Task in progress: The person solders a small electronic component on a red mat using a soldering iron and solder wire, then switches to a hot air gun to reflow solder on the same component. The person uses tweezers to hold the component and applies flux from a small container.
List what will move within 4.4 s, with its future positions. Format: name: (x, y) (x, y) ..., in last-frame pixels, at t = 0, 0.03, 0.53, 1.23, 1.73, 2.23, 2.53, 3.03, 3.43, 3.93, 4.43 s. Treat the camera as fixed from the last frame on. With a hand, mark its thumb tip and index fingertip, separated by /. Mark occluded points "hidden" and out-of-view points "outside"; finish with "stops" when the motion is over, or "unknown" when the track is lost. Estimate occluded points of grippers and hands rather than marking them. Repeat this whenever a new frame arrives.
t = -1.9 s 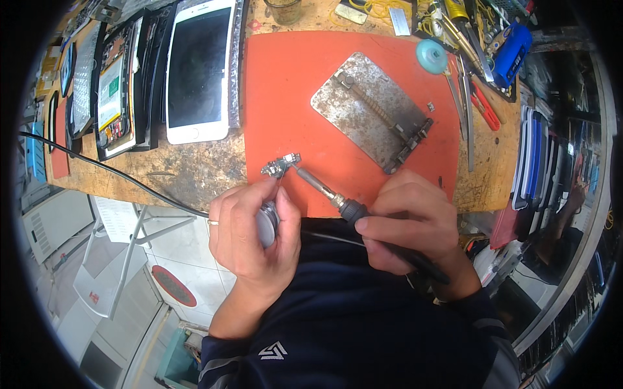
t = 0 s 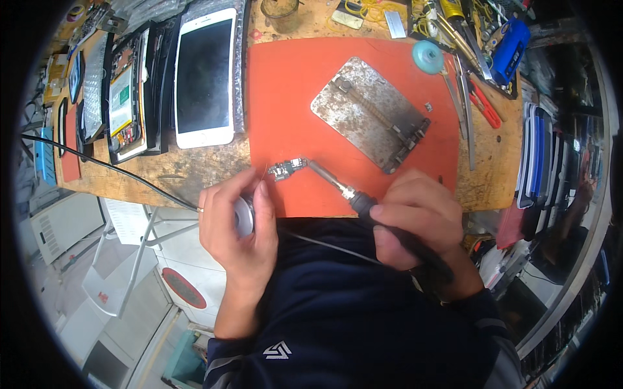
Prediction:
black-handled soldering iron: (365, 205) (367, 204) (358, 203) (350, 204) (349, 204) (347, 203) (346, 202) (349, 199) (349, 199) stops
white solder wire spool: (243, 217) (240, 217) (253, 207) (253, 205) (253, 205) (252, 204) (250, 205) (249, 204) (252, 198) stops
left hand: (262, 186)/(252, 171) (260, 187)/(249, 173) (274, 183)/(259, 164) (273, 183)/(258, 159) (271, 181)/(257, 159) (267, 181)/(253, 156) (265, 180)/(251, 154) (268, 178)/(254, 155) (268, 176)/(258, 150) stops
right hand: (375, 222)/(372, 209) (377, 222)/(375, 208) (368, 213)/(370, 193) (358, 213)/(363, 197) (357, 213)/(363, 199) (354, 212)/(362, 198) (352, 211)/(362, 197) (355, 208)/(366, 194) (355, 209)/(365, 194) (350, 208)/(360, 195) (350, 210)/(360, 195)

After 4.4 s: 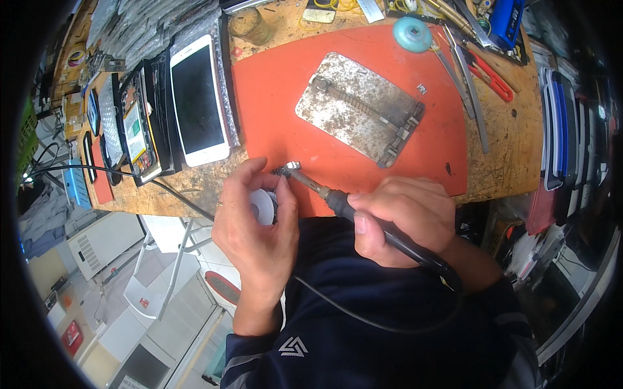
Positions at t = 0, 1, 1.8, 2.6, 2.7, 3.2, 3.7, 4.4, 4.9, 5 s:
left hand: (277, 184)/(260, 162) (278, 187)/(266, 172) (270, 187)/(260, 174) (279, 182)/(262, 172) (279, 182)/(262, 172) (277, 181)/(261, 170) (273, 187)/(264, 165) (280, 185)/(270, 169) stops
right hand: (351, 214)/(357, 199) (359, 215)/(360, 200) (363, 214)/(364, 199) (361, 214)/(363, 201) (360, 215)/(363, 202) (355, 216)/(360, 201) (356, 216)/(359, 199) (369, 213)/(370, 196) (369, 215)/(367, 200) (368, 215)/(365, 201)

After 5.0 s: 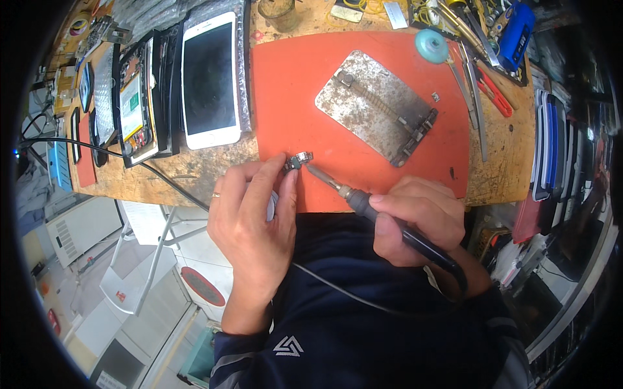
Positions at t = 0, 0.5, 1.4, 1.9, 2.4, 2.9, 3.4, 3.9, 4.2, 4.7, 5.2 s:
black-handled soldering iron: (361, 202) (365, 205) (374, 204) (408, 210) (371, 206) (367, 206) (365, 206) (368, 205) stops
white solder wire spool: (272, 205) (271, 206) (262, 206) (275, 221) (293, 206) (292, 205) (291, 201) (266, 203) (267, 200) stops
left hand: (288, 176)/(279, 158) (288, 177)/(279, 159) (282, 183)/(264, 163) (283, 188)/(279, 188) (297, 179)/(293, 173) (296, 180)/(293, 175) (293, 179)/(289, 177) (279, 177)/(270, 156) (287, 174)/(279, 152) (290, 174)/(282, 150) (291, 174)/(285, 149)
right hand: (376, 213)/(376, 197) (378, 218)/(373, 209) (380, 222)/(375, 210) (412, 230)/(415, 214) (381, 225)/(380, 210) (378, 228)/(378, 210) (377, 225)/(373, 211) (381, 223)/(377, 211) (377, 225)/(375, 209) stops

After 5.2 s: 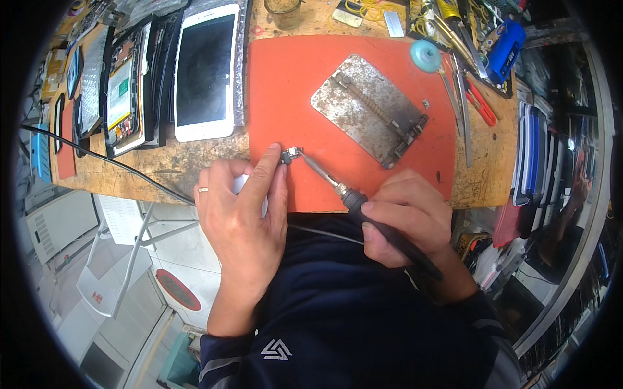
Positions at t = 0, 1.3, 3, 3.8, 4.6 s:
right hand: (366, 224)/(366, 207) (360, 224)/(357, 211) stops

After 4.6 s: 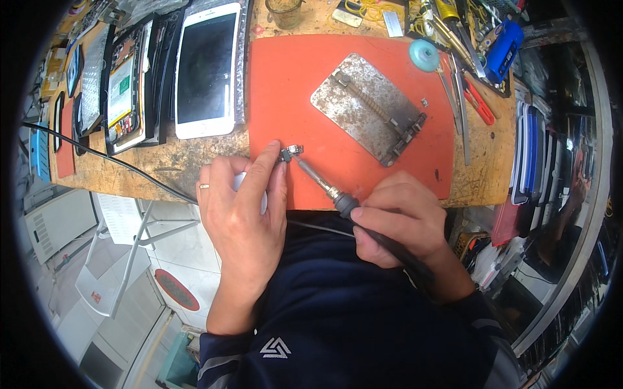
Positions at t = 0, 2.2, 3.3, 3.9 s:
black-handled soldering iron: (348, 206) (363, 196) (376, 184) (374, 186)
white solder wire spool: (250, 193) (254, 212) (266, 210) (243, 190)
small circuit board: (291, 153) (301, 176) (296, 171) (296, 167)
left hand: (277, 172)/(274, 145) (288, 191)/(281, 170) (286, 186)/(277, 165) (282, 179)/(276, 163)
right hand: (358, 221)/(354, 211) (365, 214)/(367, 202) (375, 207)/(389, 188) (373, 207)/(388, 189)

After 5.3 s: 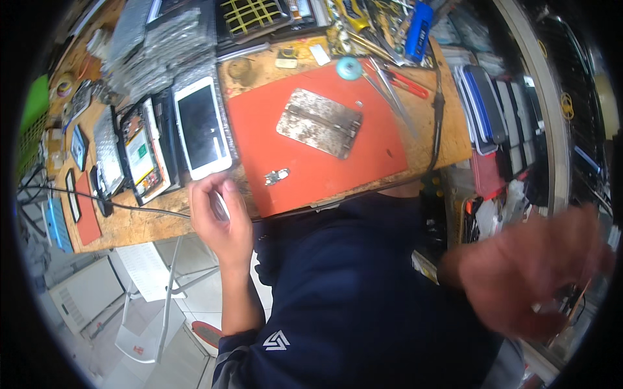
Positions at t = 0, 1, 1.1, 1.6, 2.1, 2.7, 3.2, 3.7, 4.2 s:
white solder wire spool: (220, 205) (286, 204) (286, 207) (274, 214) (253, 214) (218, 244) (240, 232) (225, 230) (238, 218)
left hand: (228, 182)/(223, 178) (308, 179)/(290, 174) (310, 183)/(289, 178) (306, 201)/(298, 192) (279, 199)/(277, 193) (233, 222)/(231, 214) (253, 211)/(250, 209) (234, 203)/(231, 199) (243, 191)/(240, 187)
right hand: (494, 261)/(516, 251) (379, 177)/(374, 152) (343, 174)/(339, 156) (303, 182)/(306, 183) (310, 168)/(312, 170) (303, 189)/(304, 175) (329, 177)/(345, 162) (416, 122)/(420, 116) (405, 98)/(404, 91)

